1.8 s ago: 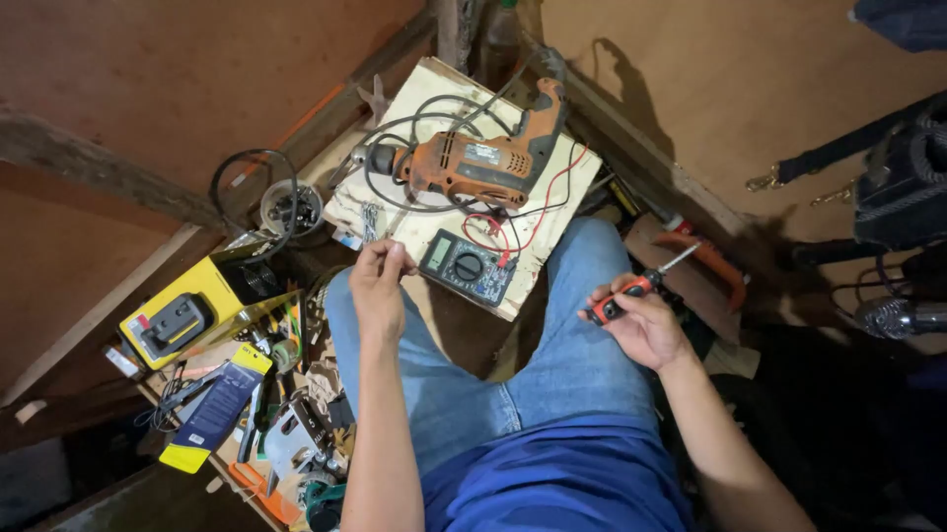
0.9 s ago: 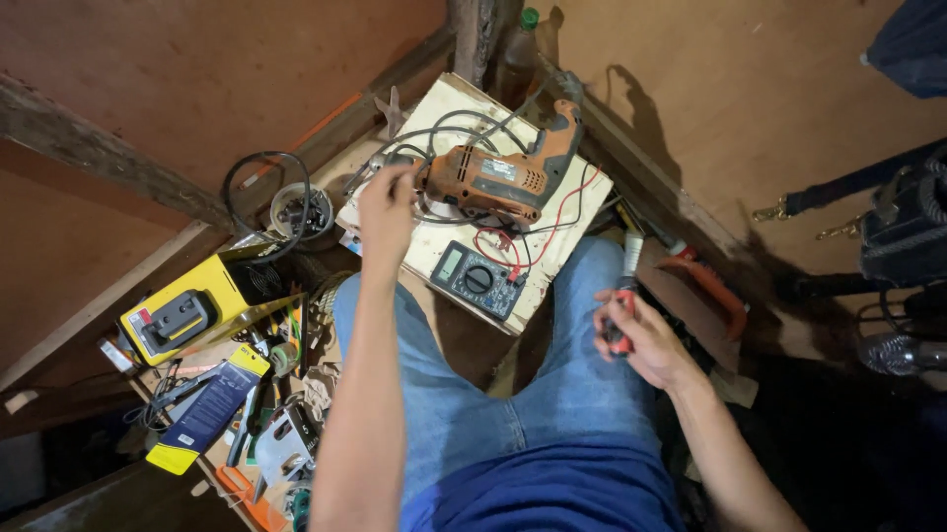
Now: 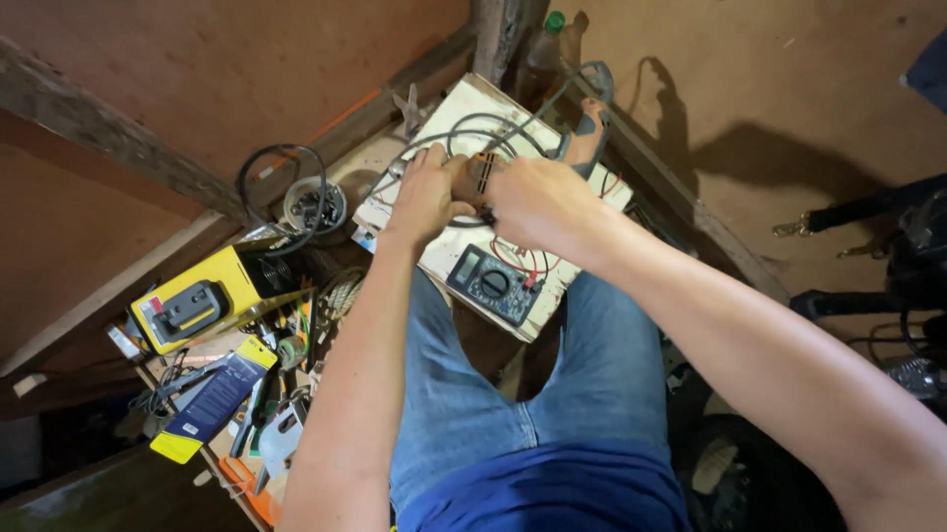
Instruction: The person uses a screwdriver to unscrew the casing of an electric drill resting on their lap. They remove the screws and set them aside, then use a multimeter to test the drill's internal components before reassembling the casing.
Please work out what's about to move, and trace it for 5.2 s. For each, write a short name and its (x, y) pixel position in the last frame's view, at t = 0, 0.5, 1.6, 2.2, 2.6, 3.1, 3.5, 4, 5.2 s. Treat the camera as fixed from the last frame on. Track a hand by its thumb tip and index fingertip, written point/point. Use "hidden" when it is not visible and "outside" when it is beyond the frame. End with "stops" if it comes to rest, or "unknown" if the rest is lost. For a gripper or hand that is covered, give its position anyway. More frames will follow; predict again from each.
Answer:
left hand: (474, 218)/(467, 161) (476, 219)/(468, 173) (468, 205)/(457, 180) (459, 210)/(454, 185) (472, 215)/(465, 183) (470, 216)/(464, 183) (471, 219)/(468, 182) (475, 216)/(461, 175) (475, 217)/(470, 179)
right hand: (506, 217)/(513, 214) (479, 181)/(494, 193) (478, 197)/(488, 193) (448, 218)/(480, 207) (474, 199)/(489, 212) (469, 210)/(477, 173) (485, 202)/(505, 198) (460, 185)/(508, 190) (486, 197)/(484, 189)

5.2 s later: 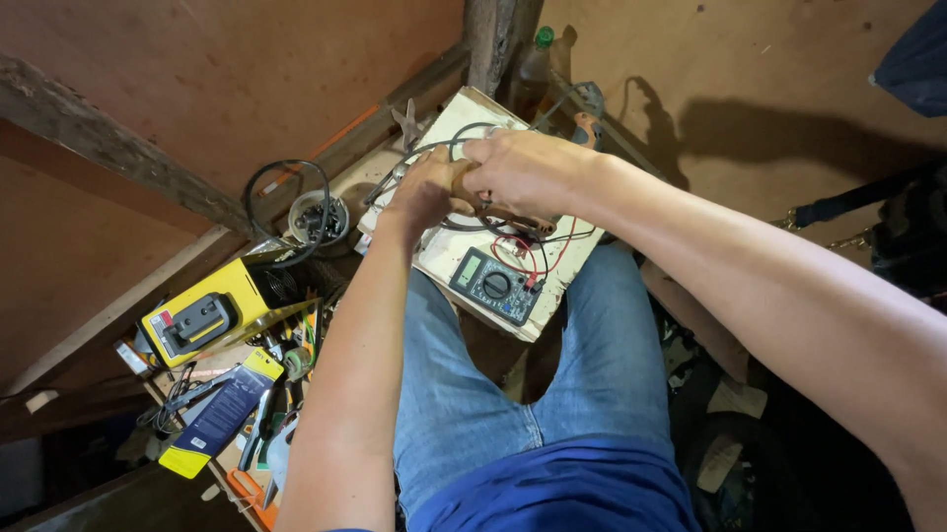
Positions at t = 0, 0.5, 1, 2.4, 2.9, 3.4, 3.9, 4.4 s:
red and black screwdriver: (485, 198) (492, 182) (500, 166) (487, 186) (494, 195) (491, 193) (482, 164) (485, 175)
left hand: (475, 220)/(468, 183) (515, 213)/(500, 206) (506, 209)/(493, 219) (492, 208)/(477, 216) (499, 207)/(486, 221) (503, 205)/(495, 216) (493, 204)/(488, 209) (514, 203)/(492, 215)
right hand: (485, 198)/(482, 190) (477, 185)/(496, 177) (486, 191)/(528, 178) (492, 196)/(496, 185) (502, 195)/(492, 190) (491, 195)/(506, 204) (472, 190)/(504, 166) (470, 192)/(491, 185)

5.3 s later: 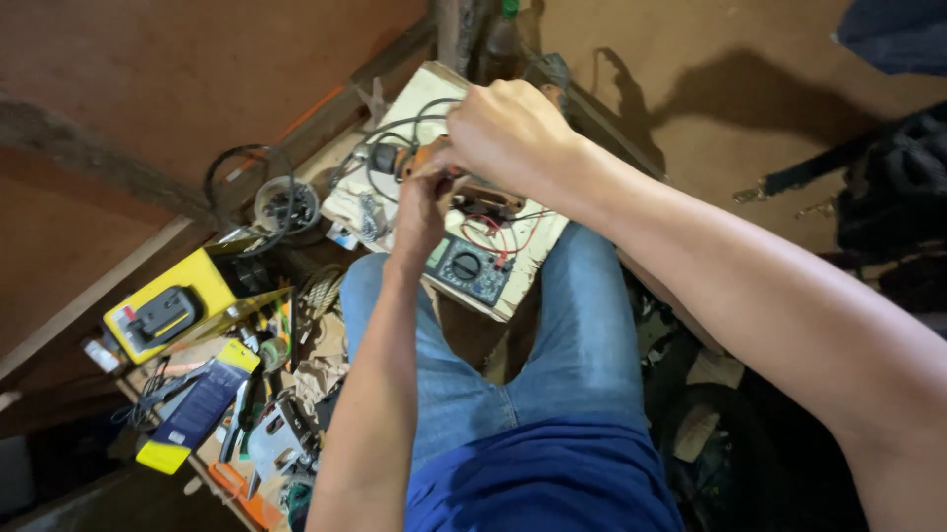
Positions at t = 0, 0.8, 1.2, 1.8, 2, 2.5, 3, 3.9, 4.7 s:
red and black screwdriver: (451, 171) (446, 170) (452, 161) (462, 165) (464, 144) (457, 161) (453, 169) (465, 158) (460, 152)
left hand: (470, 176)/(468, 171) (477, 181)/(465, 188) (482, 183)/(460, 192) (470, 179)/(458, 186) (464, 181)/(457, 185) (461, 177)/(453, 189) (458, 180)/(450, 194) (459, 195)/(453, 192) (458, 178)/(457, 182)
right hand: (428, 170)/(476, 143) (457, 189)/(441, 171) (454, 170)/(454, 157) (459, 167)/(466, 169) (439, 187)/(475, 133) (456, 190)/(447, 152) (448, 185)/(435, 175) (471, 172)/(461, 157) (473, 153)/(461, 144)

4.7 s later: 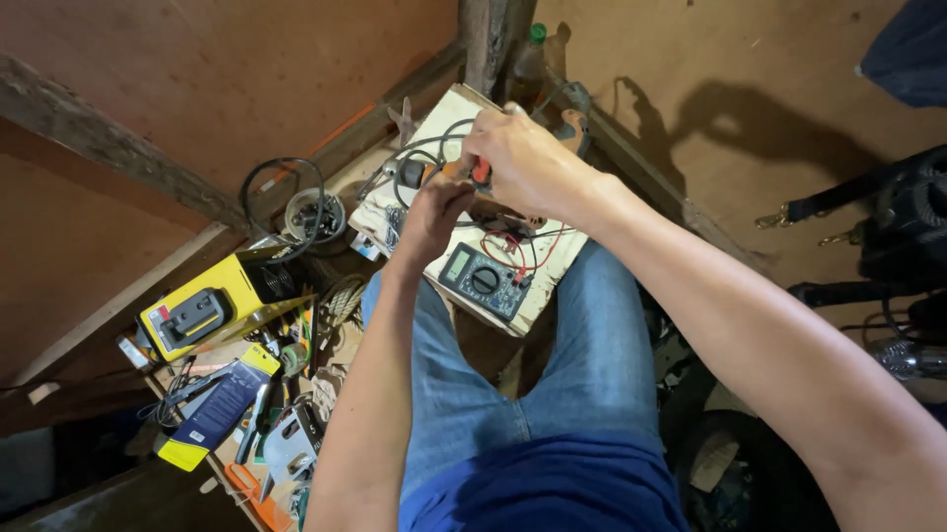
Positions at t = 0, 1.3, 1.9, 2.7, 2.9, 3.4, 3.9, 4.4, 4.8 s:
red and black screwdriver: (479, 173) (547, 179) (630, 189) (590, 169) (590, 160) (579, 167) (592, 161) stops
left hand: (476, 197)/(475, 201) (491, 219)/(491, 200) (443, 180)/(460, 175) (539, 215)/(518, 182) (509, 201)/(514, 188) (505, 203)/(517, 180) (536, 215)/(511, 190) (527, 210)/(513, 184) (534, 216)/(518, 182)
right hand: (492, 174)/(480, 165) (563, 186)/(559, 162) (685, 179)/(647, 195) (593, 154)/(623, 173) (599, 143)/(617, 174) (580, 163)/(610, 160) (576, 141)/(621, 160) (582, 164)/(587, 148) (583, 124)/(633, 159)

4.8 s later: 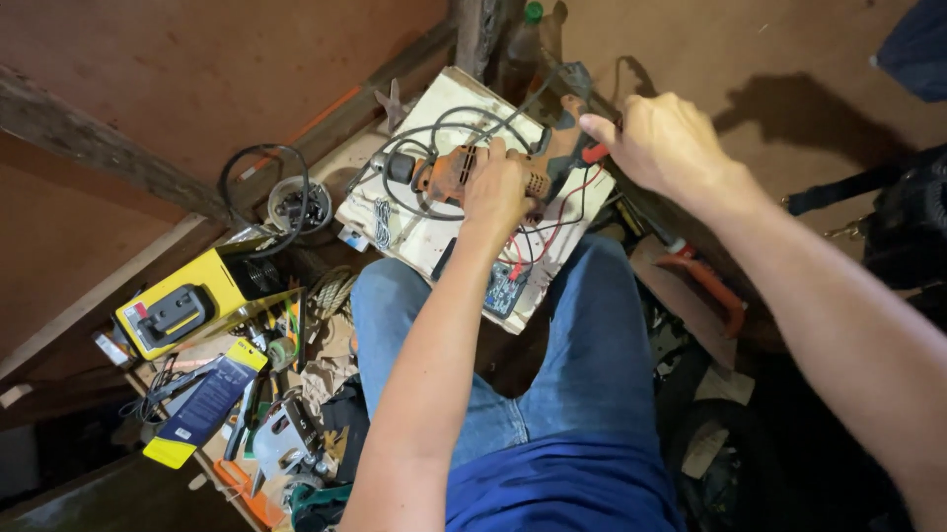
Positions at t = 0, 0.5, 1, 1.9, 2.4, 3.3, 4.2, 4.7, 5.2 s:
left hand: (529, 208)/(513, 173) (523, 205)/(515, 172) (512, 201)/(509, 166) (529, 223)/(509, 181) (489, 188)/(504, 167) (476, 213)/(460, 142) (477, 217)/(456, 145) stops
right hand: (584, 114)/(636, 152) (588, 159)/(604, 145) (587, 131)/(625, 130) (577, 133)/(606, 110) (589, 159)/(581, 147) (583, 156)/(572, 109) (590, 149)/(601, 130) (578, 138)/(586, 90) (584, 127)/(618, 124)

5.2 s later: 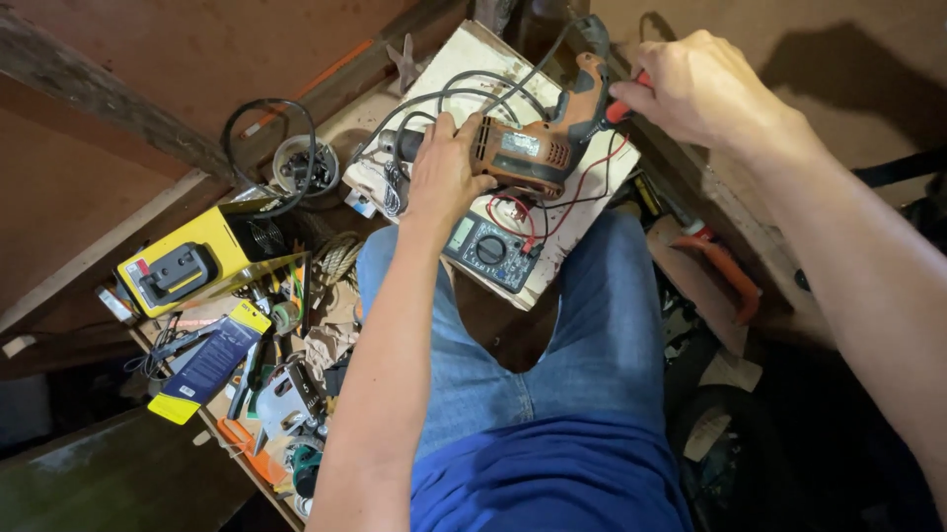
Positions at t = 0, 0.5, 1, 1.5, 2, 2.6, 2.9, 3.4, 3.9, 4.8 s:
right hand: (619, 90)/(657, 88) (601, 125)/(606, 63) (640, 111)/(649, 109) (614, 108)/(654, 111) (599, 105)/(654, 75) (603, 147)/(586, 59) (622, 75)/(654, 74) (613, 99)/(642, 58) (638, 107)/(631, 96) (605, 95)/(656, 70)

